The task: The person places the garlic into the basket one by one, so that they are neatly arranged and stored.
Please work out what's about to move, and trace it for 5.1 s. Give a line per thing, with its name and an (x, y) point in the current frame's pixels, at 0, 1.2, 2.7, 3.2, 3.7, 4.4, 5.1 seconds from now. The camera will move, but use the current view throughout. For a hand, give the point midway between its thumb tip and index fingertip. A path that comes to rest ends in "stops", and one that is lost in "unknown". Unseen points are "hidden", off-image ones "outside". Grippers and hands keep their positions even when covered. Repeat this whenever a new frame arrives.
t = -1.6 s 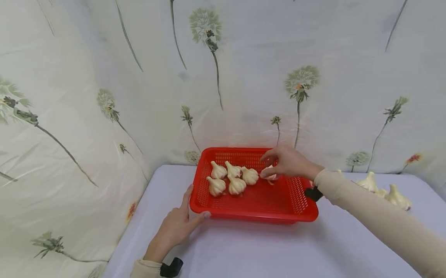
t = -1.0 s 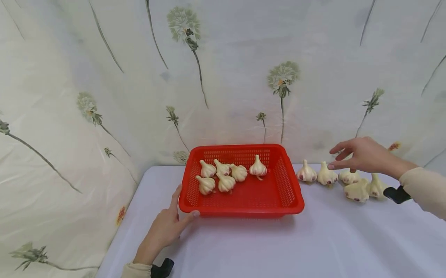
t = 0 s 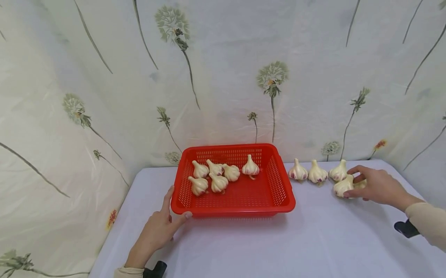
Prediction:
garlic bulb: (344, 188) (344, 190) (316, 173) (288, 165) (264, 160) (246, 168) (243, 178)
right hand: (348, 184) (348, 192) (323, 169) (293, 164) (273, 158) (253, 167) (251, 177)

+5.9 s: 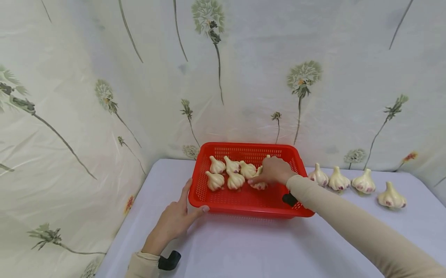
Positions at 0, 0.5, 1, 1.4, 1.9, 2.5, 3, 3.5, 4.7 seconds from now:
right hand: (265, 179) (263, 181) (263, 181) (262, 180) (261, 180) (261, 181) (267, 177) (303, 166) (398, 196)

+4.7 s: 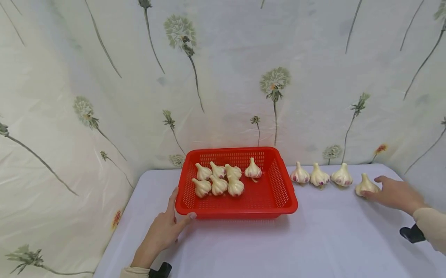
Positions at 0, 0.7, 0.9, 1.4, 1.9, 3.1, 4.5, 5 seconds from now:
garlic bulb: (367, 188) (365, 185) (366, 182) (354, 174) (332, 165) (286, 161) (257, 172) (255, 179)
right hand: (373, 185) (371, 185) (371, 182) (359, 175) (338, 166) (292, 162) (265, 174) (262, 180)

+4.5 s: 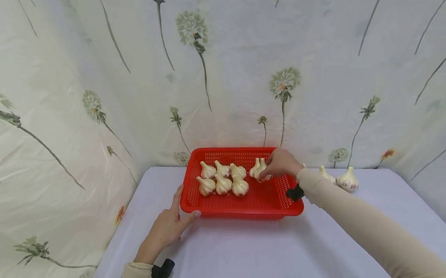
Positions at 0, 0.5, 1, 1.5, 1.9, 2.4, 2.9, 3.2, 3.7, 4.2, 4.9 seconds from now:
garlic bulb: (263, 172) (260, 180) (259, 182) stops
garlic bulb: (305, 166) (305, 166) (305, 166) (305, 166) (305, 166) (305, 166) (305, 166) (305, 166) (305, 166) (306, 176) (307, 176)
right hand: (271, 175) (267, 181) (264, 183) (263, 184) (263, 184) (268, 178) (293, 156) (311, 158) (312, 174) (310, 177) (308, 177)

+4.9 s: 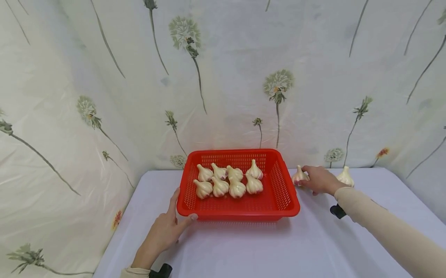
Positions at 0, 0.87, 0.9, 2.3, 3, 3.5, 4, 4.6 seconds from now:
garlic bulb: (300, 177) (300, 174) (300, 172) (277, 154) (246, 164) (225, 175) (213, 186) (206, 197)
right hand: (305, 177) (304, 173) (304, 172) (284, 153) (254, 164) (234, 174) (222, 183) (215, 194)

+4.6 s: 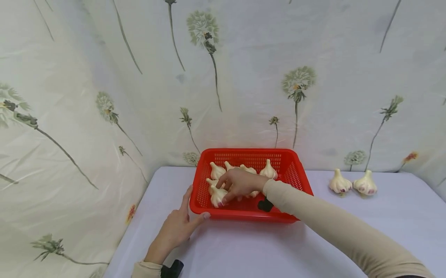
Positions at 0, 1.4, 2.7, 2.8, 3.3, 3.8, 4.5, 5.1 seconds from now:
right hand: (228, 194) (226, 201) (240, 186) (248, 181) (312, 172) (354, 182) (346, 185) (344, 187)

